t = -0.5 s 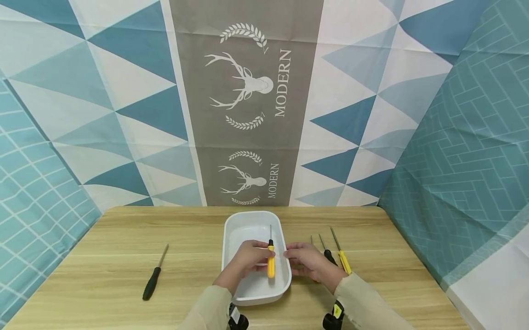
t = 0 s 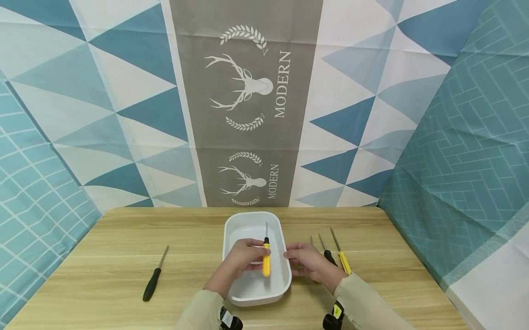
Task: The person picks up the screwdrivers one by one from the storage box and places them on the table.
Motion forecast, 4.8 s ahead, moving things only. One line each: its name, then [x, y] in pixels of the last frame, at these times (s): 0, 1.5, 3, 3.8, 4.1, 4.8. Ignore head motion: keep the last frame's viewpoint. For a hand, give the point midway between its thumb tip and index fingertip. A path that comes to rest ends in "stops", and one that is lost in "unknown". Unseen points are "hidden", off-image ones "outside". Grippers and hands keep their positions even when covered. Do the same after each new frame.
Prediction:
yellow screwdriver with black collar: [266, 256] [239, 255] [212, 259] [197, 266] [191, 267] [179, 270]
left hand: [263, 251] [235, 251] [207, 253] [191, 263] [185, 264] [173, 267]

